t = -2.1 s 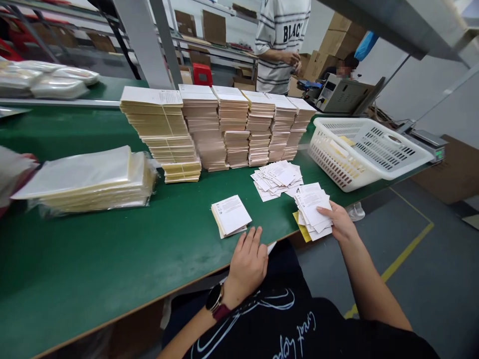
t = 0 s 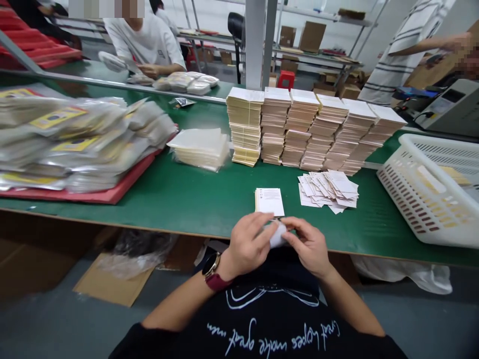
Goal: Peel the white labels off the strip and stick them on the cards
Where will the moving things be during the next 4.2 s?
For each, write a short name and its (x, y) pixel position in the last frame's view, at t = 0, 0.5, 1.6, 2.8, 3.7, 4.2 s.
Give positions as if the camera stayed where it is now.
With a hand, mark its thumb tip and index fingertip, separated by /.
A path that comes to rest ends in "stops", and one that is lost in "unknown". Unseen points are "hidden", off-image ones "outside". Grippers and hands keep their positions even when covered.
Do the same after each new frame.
strip of white labels: (277, 234) (275, 240) (266, 232) stops
small white label: hidden (288, 203) (275, 206) hidden hidden hidden
left hand: (266, 233)/(277, 223) (257, 223)/(265, 225) (257, 226)/(264, 226) (257, 225)/(266, 220) (259, 228)/(265, 230) (260, 228)/(266, 230)
right hand: (284, 232)/(281, 221) (294, 202)/(292, 203) (273, 200)/(282, 205) (276, 231)/(273, 229) (280, 198)/(283, 197) (279, 200)/(279, 202)

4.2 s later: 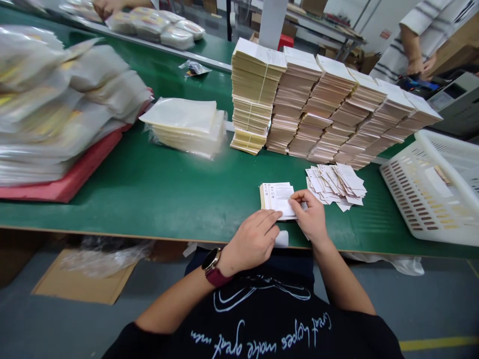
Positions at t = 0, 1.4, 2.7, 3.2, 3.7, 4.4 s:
white printed card: hidden (283, 201) (283, 201) (283, 201) (288, 201) (315, 219)
right hand: (292, 200)/(291, 202) (304, 234)/(306, 218) (292, 200)/(293, 200) (292, 199)/(294, 191) (293, 201)/(300, 206) (318, 219)/(322, 208)

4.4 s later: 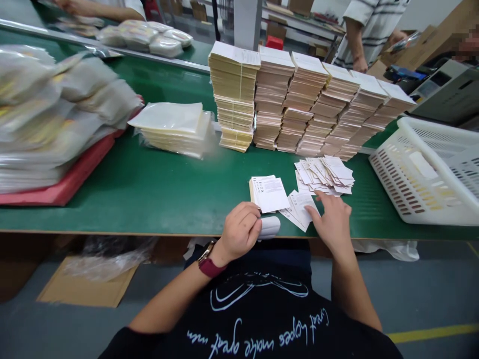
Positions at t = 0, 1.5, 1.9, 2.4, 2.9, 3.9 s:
white printed card: (272, 194) (272, 194) (272, 194) (295, 197) (312, 211) (312, 211)
small white label: hidden (275, 198) (276, 200) (296, 203) hidden hidden
left hand: (259, 220)/(261, 226) (263, 222)/(267, 221) (265, 221)/(269, 220) (261, 220)/(263, 226) (259, 219)/(262, 222) (261, 222)/(268, 223)
right hand: (305, 208)/(309, 198) (279, 192)/(278, 195) (276, 192)/(287, 188) (298, 194)/(299, 190) (281, 222)/(278, 223) (278, 193)/(277, 193)

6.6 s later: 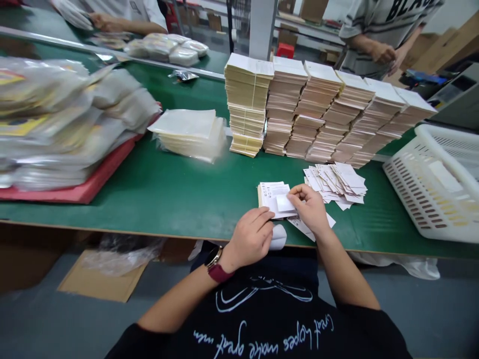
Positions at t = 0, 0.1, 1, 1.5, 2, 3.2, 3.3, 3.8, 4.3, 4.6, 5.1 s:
white printed card: (277, 198) (277, 198) (283, 199) (316, 217) (321, 220) (321, 220) (321, 220) hidden hidden hidden hidden
white printed card: hidden hidden hidden (279, 199) (279, 199) (279, 199) (282, 198) (312, 216) (324, 220) stops
small white label: hidden hidden hidden hidden hidden hidden hidden hidden hidden (300, 216) (278, 203)
right hand: (288, 196)/(289, 197) (286, 198)/(288, 200) (292, 198)/(291, 202) (310, 219)/(313, 205) (290, 232)/(287, 234) (283, 198)/(292, 194) (287, 197)/(293, 200) (313, 216)/(320, 206) (287, 231)/(286, 232) (309, 212)/(307, 217) (283, 196)/(284, 198)

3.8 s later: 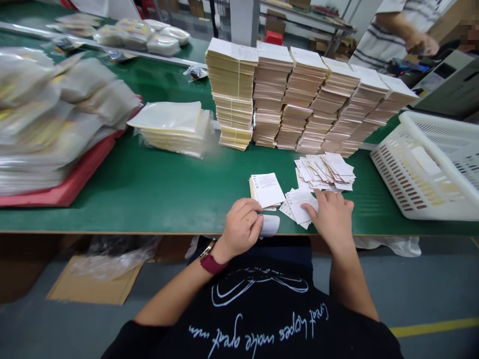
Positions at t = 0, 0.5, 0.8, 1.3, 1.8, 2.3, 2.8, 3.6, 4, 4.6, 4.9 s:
white printed card: (303, 205) (314, 208) (314, 208) (314, 208) (314, 208) (314, 208) hidden hidden hidden hidden hidden
white printed card: (268, 189) (268, 189) (268, 189) (268, 189) (268, 189) (273, 188) (315, 209) stops
small white label: hidden hidden (291, 205) (270, 194) (271, 196) (276, 194) hidden hidden hidden hidden hidden
small white label: hidden hidden hidden hidden hidden hidden hidden (280, 186) (273, 194) (272, 196) (276, 196)
left hand: (261, 216)/(260, 225) (262, 222)/(272, 218) (262, 219)/(268, 218) (260, 219)/(265, 220) (262, 220)/(266, 218) (262, 220)/(267, 218) (267, 222)/(266, 231) (268, 213)/(267, 216) stops
right hand: (304, 205)/(311, 195) (280, 221)/(279, 221) (299, 201)/(297, 205) (275, 187)/(276, 190) (270, 188)/(280, 184) (285, 184)/(287, 192) (289, 229)/(288, 220) (290, 182)/(291, 185) (278, 187)/(279, 189) (273, 190)/(281, 185) (282, 187)/(283, 194)

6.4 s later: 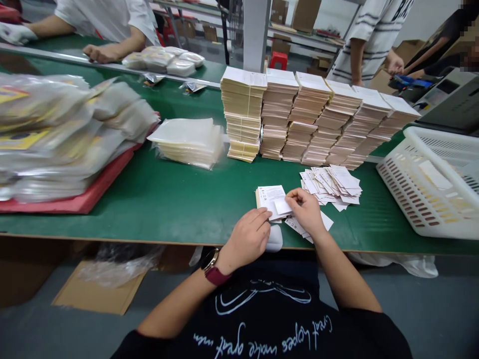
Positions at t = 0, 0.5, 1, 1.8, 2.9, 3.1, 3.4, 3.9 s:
white printed card: (273, 199) (273, 199) (275, 200) (321, 220) stops
small white label: hidden hidden hidden hidden (292, 199) (281, 205) stops
right hand: (287, 198)/(286, 201) (281, 200)/(281, 200) (283, 199)/(286, 204) (282, 239)/(279, 234) (298, 193)/(297, 193) (285, 198)/(284, 200) (283, 200)/(282, 202) (283, 198)/(287, 201)

